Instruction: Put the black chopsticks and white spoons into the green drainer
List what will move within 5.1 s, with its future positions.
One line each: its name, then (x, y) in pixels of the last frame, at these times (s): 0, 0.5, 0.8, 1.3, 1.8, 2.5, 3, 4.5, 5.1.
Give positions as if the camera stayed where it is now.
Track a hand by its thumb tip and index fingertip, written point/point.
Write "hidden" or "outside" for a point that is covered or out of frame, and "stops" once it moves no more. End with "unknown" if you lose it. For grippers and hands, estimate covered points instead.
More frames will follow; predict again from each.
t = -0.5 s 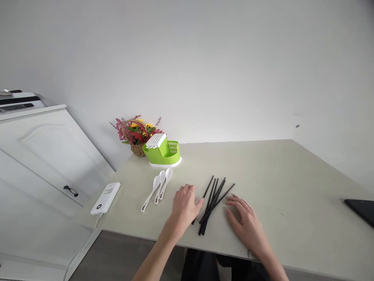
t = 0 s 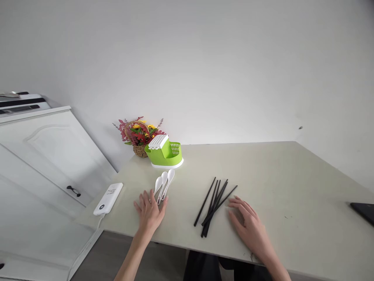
green drainer: (165, 153) (165, 153) (165, 153) (165, 153) (165, 153) (165, 153) (165, 153) (198, 153) (236, 156)
white spoon: (168, 183) (169, 181) (170, 180) (174, 179) (245, 194) (251, 195) (253, 197) (256, 215) (256, 214)
white spoon: (155, 190) (159, 181) (160, 180) (169, 181) (238, 194) (247, 196) (244, 197) (239, 210) (239, 210)
white spoon: (162, 187) (164, 182) (165, 181) (172, 180) (241, 194) (248, 196) (249, 197) (246, 206) (246, 206)
left hand: (164, 199)/(151, 192) (168, 192)/(161, 183) (166, 187)/(159, 185) (170, 188)/(171, 187) (235, 205)/(238, 202) (240, 213)/(248, 210) (242, 216)/(246, 210) (205, 143)/(202, 139) (257, 151)/(248, 142)
right hand: (231, 212)/(227, 208) (231, 212)/(227, 208) (231, 212)/(227, 208) (231, 212)/(227, 208) (252, 203)/(258, 194) (250, 202)/(257, 191) (250, 202)/(259, 192) (250, 207)/(263, 195) (250, 206)/(262, 195)

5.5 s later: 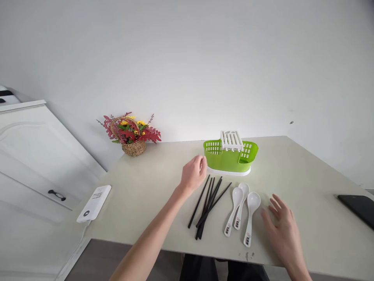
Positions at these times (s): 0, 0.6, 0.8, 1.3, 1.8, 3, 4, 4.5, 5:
pair of black chopsticks: (200, 201) (201, 201) (201, 203) (188, 188) (181, 163) (187, 173) (196, 185) (216, 120) (213, 137)
left hand: (206, 160)/(207, 165) (207, 191)/(203, 191) (206, 192)/(202, 191) (185, 194)/(191, 189) (184, 164)/(184, 165) (188, 176)/(188, 175) (204, 187)/(205, 186) (185, 162)/(190, 168) (184, 161)/(183, 170)
right hand: (261, 208)/(271, 195) (268, 210)/(273, 202) (268, 210)/(273, 203) (268, 211)/(272, 203) (268, 210)/(272, 203) (268, 210)/(270, 204) (200, 165)/(202, 173) (229, 92)/(233, 103) (213, 119)/(217, 125)

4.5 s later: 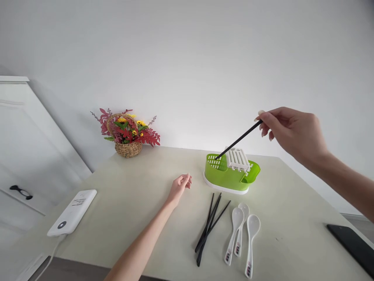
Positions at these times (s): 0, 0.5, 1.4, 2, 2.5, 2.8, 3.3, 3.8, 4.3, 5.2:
pair of black chopsticks: (238, 140) (219, 150) (222, 154) stops
pair of black chopsticks: (212, 226) (212, 226) (212, 226) (212, 226) (214, 224) (210, 226) (212, 222) (197, 220) (193, 206) (189, 178)
left hand: (189, 174)/(192, 180) (188, 172)/(184, 182) (190, 174)/(187, 183) (191, 177)/(188, 185) (192, 181)/(189, 189) (192, 181)/(189, 189) (192, 182)/(189, 189) (201, 191)/(200, 203) (192, 187)/(193, 195) (189, 181)/(193, 182)
right hand: (258, 115)/(257, 125) (224, 133)/(226, 139) (226, 152)/(227, 147) (221, 205)/(214, 206) (210, 228)/(213, 233) (210, 226)/(215, 233) (213, 221)/(219, 228) (200, 222)/(204, 227) (199, 203)/(195, 206) (186, 168)/(188, 175)

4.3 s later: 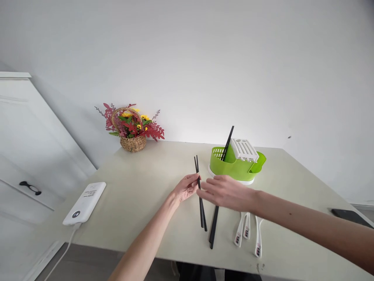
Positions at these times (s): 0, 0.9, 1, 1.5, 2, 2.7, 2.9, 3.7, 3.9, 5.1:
pair of black chopsticks: (200, 193) (195, 166) (197, 165) (195, 165) (196, 164) (234, 114) (229, 129) (220, 146) (224, 143) (224, 143)
left hand: (200, 175)/(200, 182) (196, 169)/(200, 171) (198, 169)/(200, 170) (198, 170)/(199, 170) (197, 170)/(199, 170) (202, 177)/(202, 181) (202, 177)/(202, 182) (203, 177)/(203, 182) (203, 176)/(202, 181) (205, 181)/(205, 185)
right hand: (208, 188)/(204, 192) (193, 156)/(196, 162) (195, 155)/(198, 162) (193, 150)/(197, 157) (195, 150)/(199, 157) (246, 92)/(246, 104) (238, 109)/(240, 118) (225, 127)/(225, 127) (223, 165)/(229, 171) (221, 207)/(214, 208)

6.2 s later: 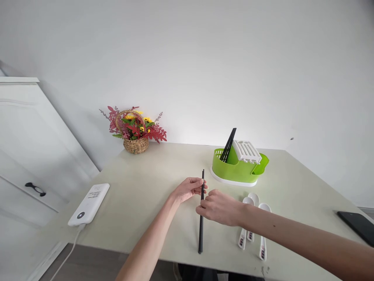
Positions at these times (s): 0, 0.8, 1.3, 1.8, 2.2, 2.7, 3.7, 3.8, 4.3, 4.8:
pair of black chopsticks: (202, 211) (200, 212) (199, 213) (199, 213) (201, 190) (205, 173) (222, 146) (222, 146) (226, 142) (226, 142)
left hand: (203, 181)/(204, 187) (203, 181)/(204, 186) (202, 180)/(203, 185) (201, 179)/(201, 184) (200, 182)/(204, 186) (203, 180)/(207, 183) (185, 166)/(185, 168) (184, 166)/(184, 168) (176, 167)/(172, 177) (175, 166)/(172, 176)
right hand: (208, 207)/(208, 214) (205, 210)/(205, 216) (205, 211)/(204, 217) (201, 169)/(212, 181) (201, 155)/(211, 165) (208, 142)/(213, 151) (221, 130)/(225, 136) (220, 130)/(224, 136) (236, 149)/(241, 156) (279, 220)/(259, 219)

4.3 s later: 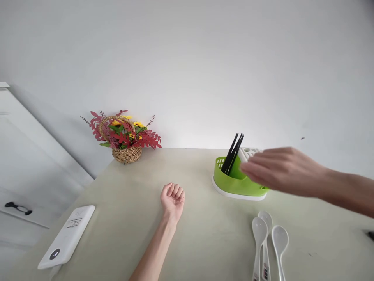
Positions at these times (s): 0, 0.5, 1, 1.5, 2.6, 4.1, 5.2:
white spoon: (279, 252) (279, 252) (285, 258) (306, 273) (296, 245) hidden (229, 176)
left hand: (172, 183)/(168, 196) (172, 181)/(169, 194) (180, 181)/(174, 194) (238, 161)/(234, 164) (203, 124)/(198, 114) (171, 185)/(173, 177) (170, 185)/(173, 178)
right hand: (247, 169)/(254, 176) (303, 254)/(277, 251) (293, 255)/(289, 265) outside (333, 253)/(327, 260) (236, 180)/(235, 187) unknown

